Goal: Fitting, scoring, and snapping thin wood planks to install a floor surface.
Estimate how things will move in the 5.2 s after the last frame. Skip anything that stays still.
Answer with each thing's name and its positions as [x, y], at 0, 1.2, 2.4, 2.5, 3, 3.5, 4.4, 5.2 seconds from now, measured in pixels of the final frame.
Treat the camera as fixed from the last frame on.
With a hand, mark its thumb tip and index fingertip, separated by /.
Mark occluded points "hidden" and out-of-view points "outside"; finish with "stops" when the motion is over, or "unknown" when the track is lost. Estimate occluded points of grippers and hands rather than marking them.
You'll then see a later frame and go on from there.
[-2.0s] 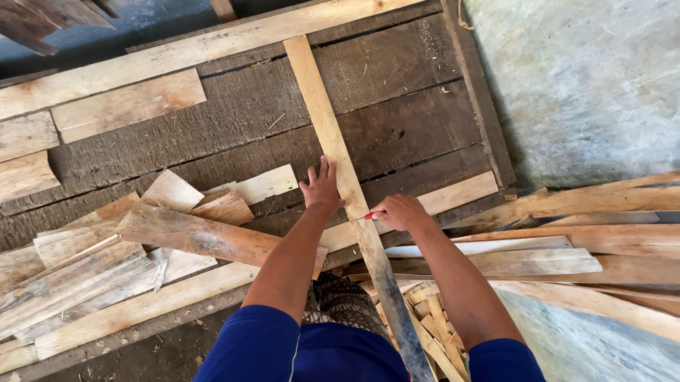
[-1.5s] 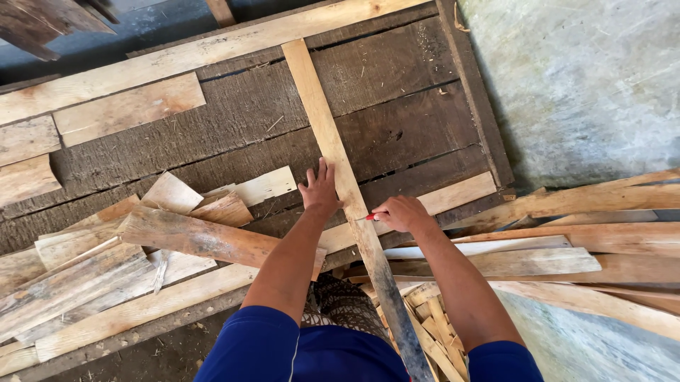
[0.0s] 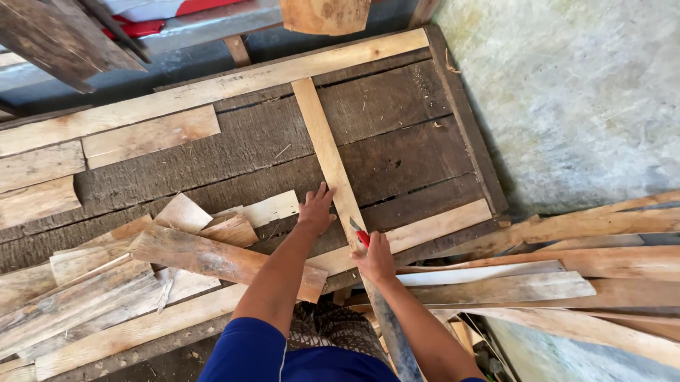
red utility knife: [361, 236] [276, 220] [246, 169] [243, 169] [223, 168] [221, 167] [220, 167] [217, 173]
thin pale wood plank: [338, 180] [182, 190] [142, 191] [140, 191] [149, 192] stops
left hand: [335, 221]/[334, 189] [244, 222]/[245, 192] [197, 189]/[179, 164] [199, 189]/[177, 158] [214, 191]/[214, 166] stops
right hand: [351, 254]/[370, 239] [286, 238]/[286, 215] [244, 179]/[247, 167] [242, 181]/[246, 162] [231, 181]/[223, 156] [228, 181]/[223, 155] [223, 178]/[221, 153] [222, 186]/[217, 160]

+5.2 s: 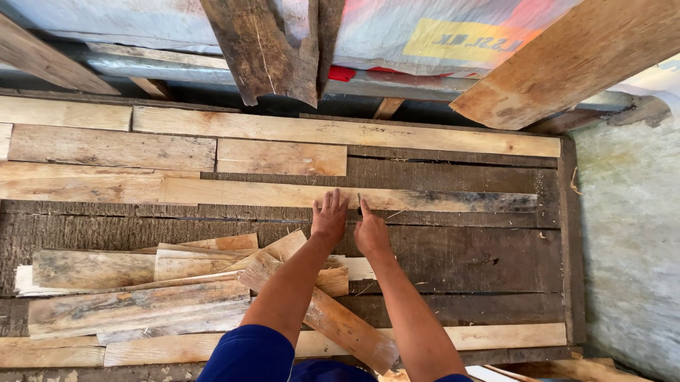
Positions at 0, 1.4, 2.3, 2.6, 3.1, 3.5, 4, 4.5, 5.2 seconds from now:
red utility knife: [360, 208] [363, 203] [362, 216] [367, 223] [363, 206] [362, 205] [361, 203] [361, 214] [368, 212]
right hand: [361, 222]/[365, 197] [364, 214]/[370, 192] [362, 233]/[366, 209] [367, 235]/[371, 212] [364, 216]/[369, 195] [363, 215]/[369, 192] [362, 215]/[367, 192] [363, 230]/[368, 204] [368, 223]/[372, 200]

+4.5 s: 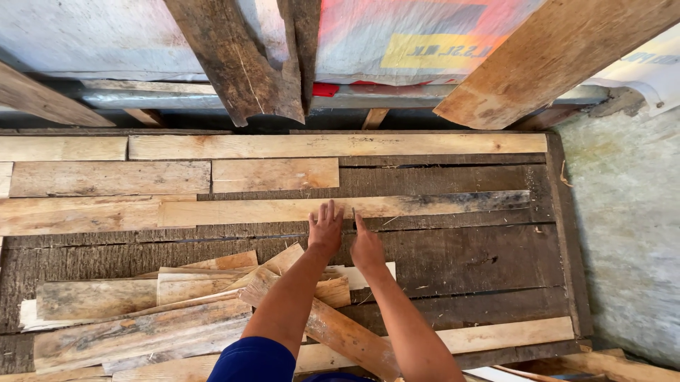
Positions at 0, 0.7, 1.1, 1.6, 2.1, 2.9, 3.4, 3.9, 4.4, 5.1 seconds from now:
right hand: [358, 238]/[361, 212] [363, 231]/[365, 208] [358, 224]/[362, 202] [357, 224]/[360, 201] [359, 239]/[362, 213] [362, 236]/[365, 216] [359, 226]/[363, 204] [359, 240]/[361, 214] [357, 247]/[362, 220] [358, 245]/[363, 218]

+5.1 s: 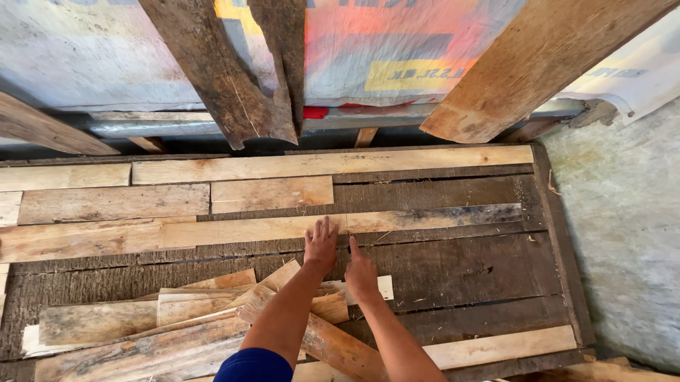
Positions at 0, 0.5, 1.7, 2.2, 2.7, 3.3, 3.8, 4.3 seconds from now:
right hand: [351, 263]/[355, 236] [353, 262]/[355, 238] [352, 249]/[355, 225] [352, 264]/[355, 236] [353, 267]/[357, 240] [357, 253]/[359, 230] [353, 249]/[356, 226] [354, 256]/[355, 229]

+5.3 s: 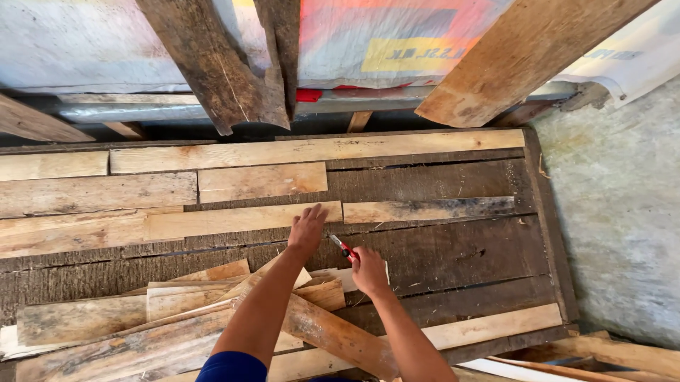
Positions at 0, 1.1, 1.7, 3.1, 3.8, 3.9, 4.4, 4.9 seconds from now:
red utility knife: [345, 249] [356, 241] stops
thin pale wood plank: [249, 219] [247, 218] [250, 221] [438, 197] [530, 225] [532, 224] [536, 221] [538, 220]
dark-stained wood offcut: [428, 209] [429, 258] [422, 258] stops
left hand: [313, 231]/[325, 210] [298, 223]/[304, 202] [306, 230]/[315, 210] [431, 213]/[426, 209] [502, 247]/[509, 230] [506, 248]/[514, 231] [514, 250]/[526, 233] [518, 250]/[530, 232]
right hand: [354, 260]/[356, 251] [377, 234]/[384, 213] [329, 239]/[332, 209] [465, 268]/[484, 248] [526, 269]/[543, 255] [528, 267]/[545, 254] [534, 264]/[550, 252] [536, 262]/[549, 250]

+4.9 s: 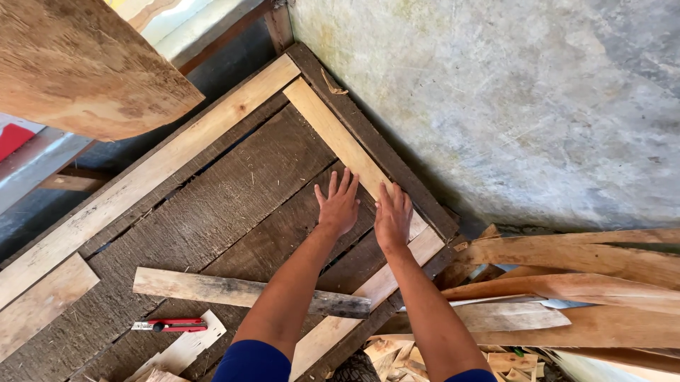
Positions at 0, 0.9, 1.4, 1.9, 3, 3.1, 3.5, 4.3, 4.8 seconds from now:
thin pale wood plank: [354, 158] [353, 156] [352, 156] [350, 145] stops
left hand: [356, 202]/[356, 175] [343, 189]/[340, 166] [296, 141]/[281, 116] [281, 106]/[270, 79] [255, 107]/[254, 71] [256, 108]/[254, 73] [265, 100]/[255, 73] stops
right hand: [377, 205]/[381, 184] [365, 199]/[373, 175] [323, 152]/[322, 129] [311, 124]/[311, 103] [312, 123]/[310, 102] [312, 121]/[310, 100] [313, 124]/[306, 102] stops

